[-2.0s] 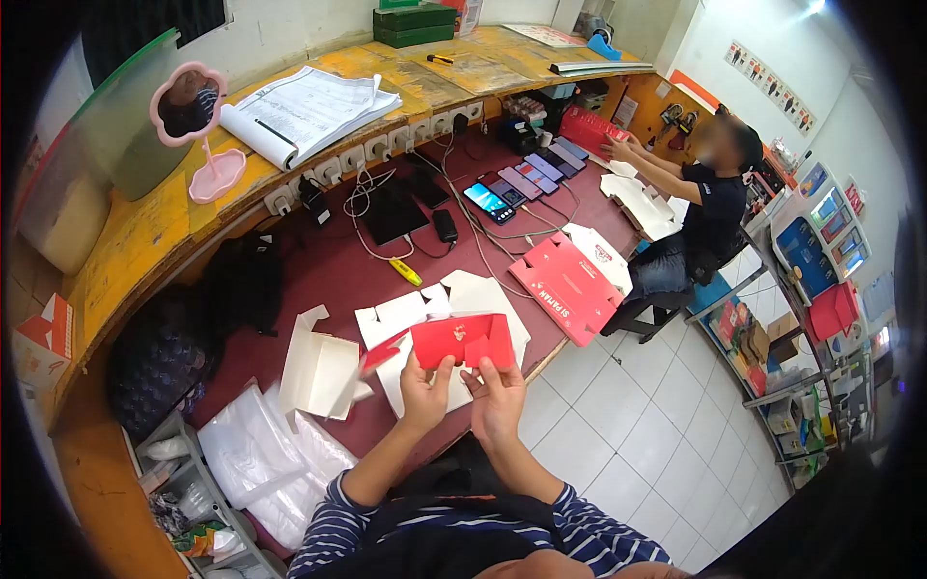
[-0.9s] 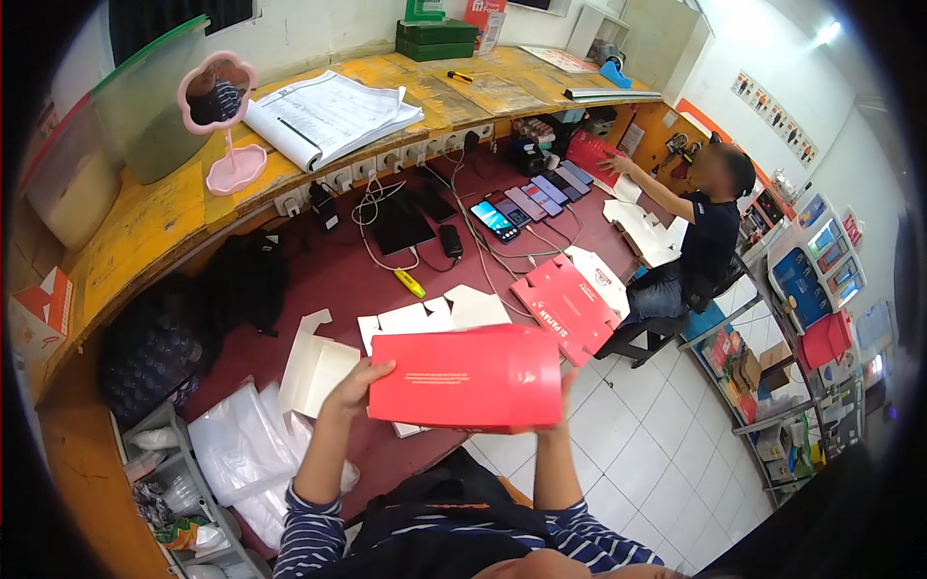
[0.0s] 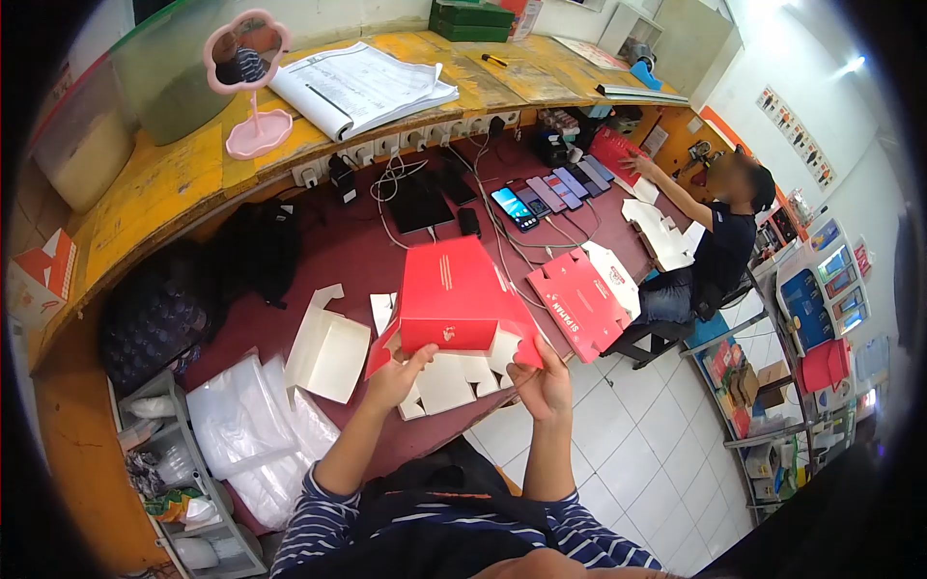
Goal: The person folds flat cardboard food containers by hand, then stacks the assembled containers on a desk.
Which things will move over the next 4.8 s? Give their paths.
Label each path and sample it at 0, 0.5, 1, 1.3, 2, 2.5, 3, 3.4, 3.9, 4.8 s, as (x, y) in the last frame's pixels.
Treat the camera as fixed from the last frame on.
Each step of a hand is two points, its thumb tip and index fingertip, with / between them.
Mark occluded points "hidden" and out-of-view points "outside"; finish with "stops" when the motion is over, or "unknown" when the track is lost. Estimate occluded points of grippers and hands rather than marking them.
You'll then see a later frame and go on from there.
red and white cardboard food box: (455, 301) (452, 315) (438, 329) (414, 335) (365, 352) (320, 351) (334, 356) (317, 351) (317, 342) (318, 339)
left hand: (428, 344)/(428, 335) (391, 340)/(425, 337) (397, 361)/(394, 374) (397, 358)/(399, 377) (344, 417)/(333, 399) (330, 420)/(330, 414) (333, 417)/(330, 410) (332, 414)/(300, 394) (336, 392)/(309, 384) (461, 392)/(455, 381)
right hand: (544, 337)/(530, 327) (482, 338)/(492, 328) (463, 354)/(480, 329) (441, 357)/(440, 344) (356, 418)/(359, 408) (336, 409)/(339, 402) (322, 399)/(326, 395) (317, 362)/(329, 359) (334, 306)/(345, 303) (605, 439)/(596, 436)

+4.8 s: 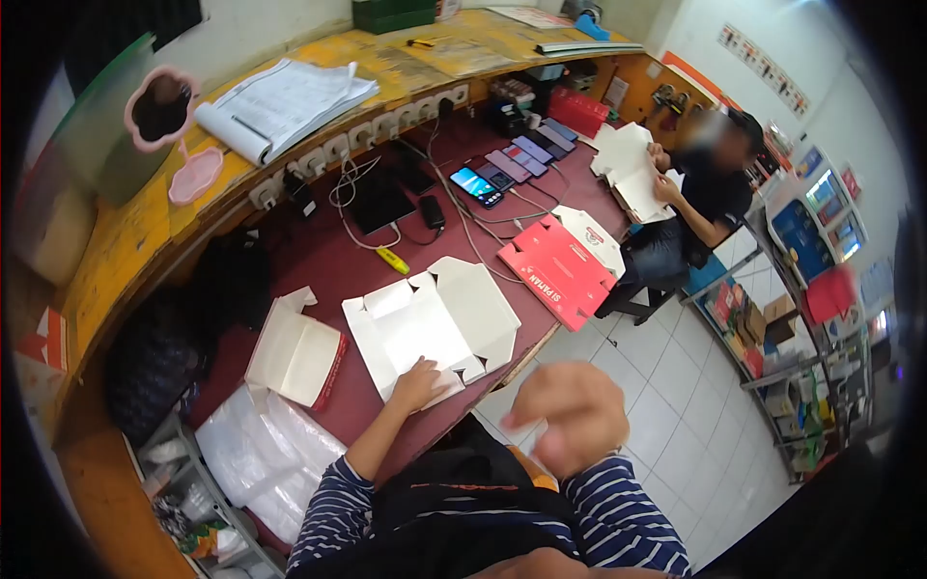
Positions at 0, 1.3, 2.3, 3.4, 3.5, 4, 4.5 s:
red and white cardboard food box: (430, 327) (510, 357) (435, 353) (435, 352) (449, 359) (435, 377) (283, 357)
left hand: (445, 384)/(438, 373) (416, 390)/(458, 370) (412, 416)/(437, 414) (360, 377)/(381, 367) (381, 386)/(395, 388) (380, 409)/(352, 382) (304, 420)/(290, 403)
right hand: (525, 445)/(507, 446) (523, 409)/(539, 391) (497, 403)/(494, 389) (451, 370)/(467, 353) (443, 376)/(473, 349) (396, 410)/(398, 384) (300, 422)/(306, 414)

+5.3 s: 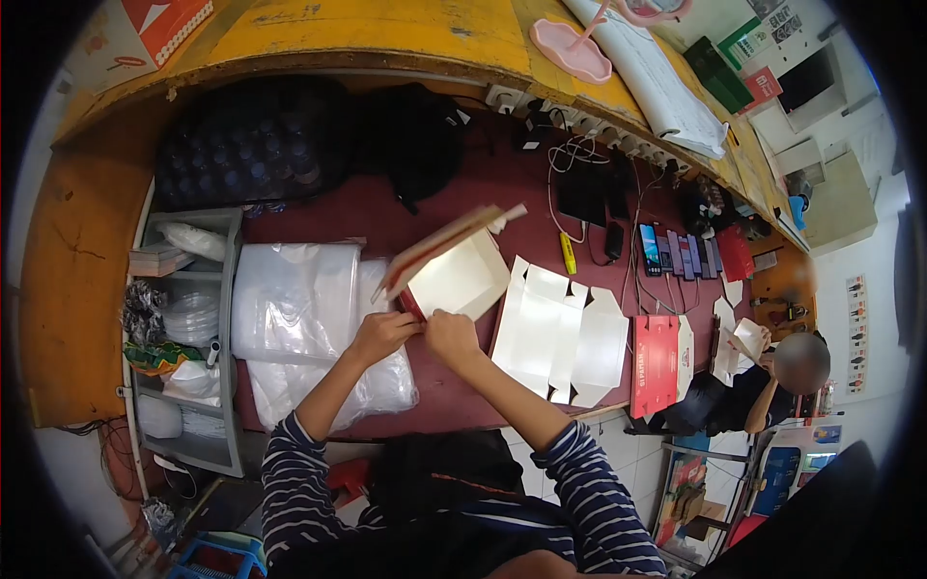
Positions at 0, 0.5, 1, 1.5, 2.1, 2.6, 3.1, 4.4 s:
red and white cardboard food box: (559, 336) (559, 336) (559, 336) (559, 336) (559, 336) (579, 340) (628, 358) (685, 431)
left hand: (412, 333)/(418, 328) (399, 314)/(404, 301) (440, 333)/(430, 300) (440, 330)/(426, 298) (439, 331)/(432, 321) (534, 404)/(548, 378) (590, 366)/(582, 375) (627, 417)/(633, 397)
right hand: (430, 326)/(437, 331) (416, 306)/(424, 312) (491, 242)/(498, 244) (491, 242)/(496, 251) (503, 256)/(503, 265) (581, 373)/(570, 366) (550, 421)/(525, 418) (607, 445)/(632, 432)

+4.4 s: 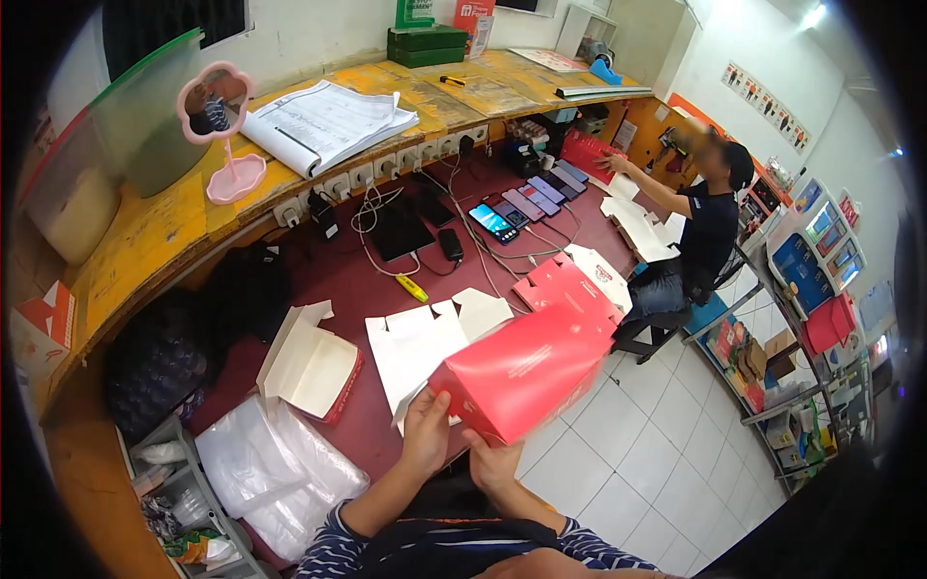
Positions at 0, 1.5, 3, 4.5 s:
red and white cardboard food box: (521, 369) (462, 354) (294, 366) (313, 369)
left hand: (445, 396)/(448, 374) (447, 390)/(445, 377) (320, 433)/(314, 423) (338, 420)/(305, 402)
right hand: (466, 428)/(491, 401) (481, 384)/(495, 376) (304, 427)/(313, 419) (328, 332)/(338, 328)

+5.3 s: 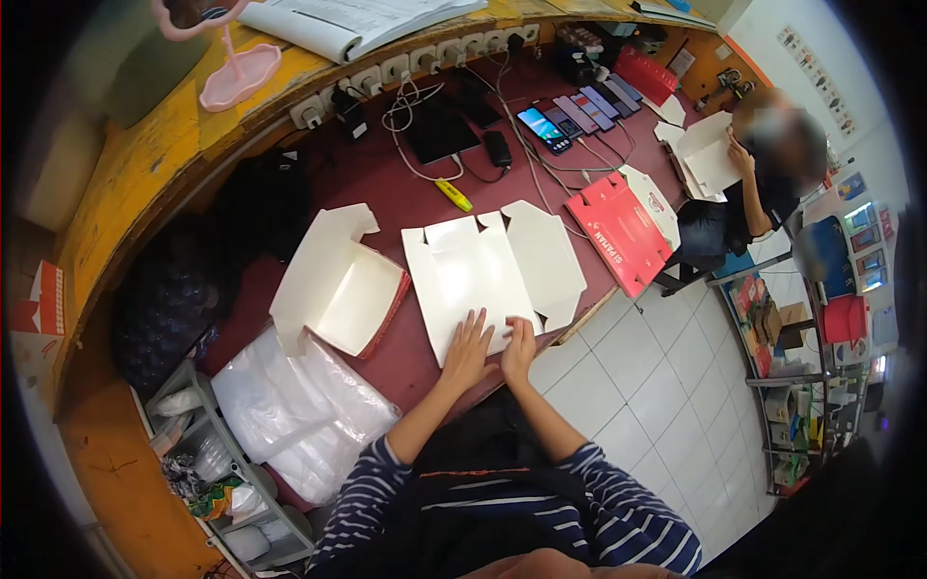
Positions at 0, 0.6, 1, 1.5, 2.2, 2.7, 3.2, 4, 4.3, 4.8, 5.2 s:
red and white cardboard food box: (488, 278) (505, 257) (546, 309) (627, 324) (538, 316) (565, 319) (536, 306) (528, 347) (396, 301) (302, 305) (296, 305)
left hand: (494, 361)/(492, 329) (506, 296)/(516, 290) (553, 347)/(551, 324) (540, 341)/(538, 317) (457, 357)/(497, 330) (533, 361)/(515, 324) (510, 344)/(509, 327) (458, 362)/(428, 326) (391, 353)/(374, 330) (341, 365)/(339, 364) (347, 367)/(346, 364)
right hand: (521, 322)/(508, 320) (535, 354)/(508, 354) (585, 351)/(600, 352) (571, 382)/(598, 358) (600, 345)/(585, 331) (567, 342)/(585, 320) (549, 335)/(561, 321) (495, 348)/(488, 326) (412, 374)/(420, 361) (338, 354)/(351, 346) (353, 353)/(360, 349)

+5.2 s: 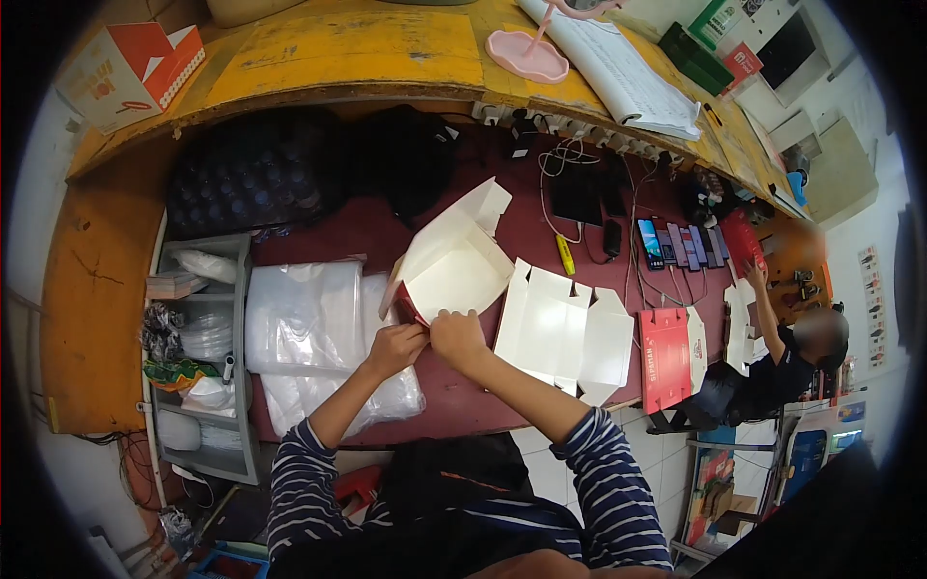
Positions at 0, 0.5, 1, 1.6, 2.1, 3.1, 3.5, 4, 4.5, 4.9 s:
red and white cardboard food box: (452, 266) (468, 274) (472, 270) (466, 269) (494, 281) stops
red and white cardboard food box: (561, 333) (561, 333) (561, 333) (561, 333) (561, 333) (615, 346) (606, 369) (651, 387) (593, 368) (627, 369)
left hand: (425, 342)/(427, 339) (415, 327)/(419, 308) (464, 346)/(449, 313) (442, 334)/(421, 318) (549, 405)/(562, 379) (625, 403)/(627, 376) (614, 364)/(634, 362) (608, 388)/(614, 377) (597, 393)/(595, 378) (595, 397)/(605, 383)
right hand: (437, 333)/(444, 333) (427, 314)/(432, 314) (490, 233)/(498, 237) (553, 264)/(549, 267) (599, 405)/(622, 405) (661, 432)/(672, 435) (655, 430)/(668, 415) (604, 440)/(632, 426) (619, 439)/(638, 420) (597, 433)/(619, 417)

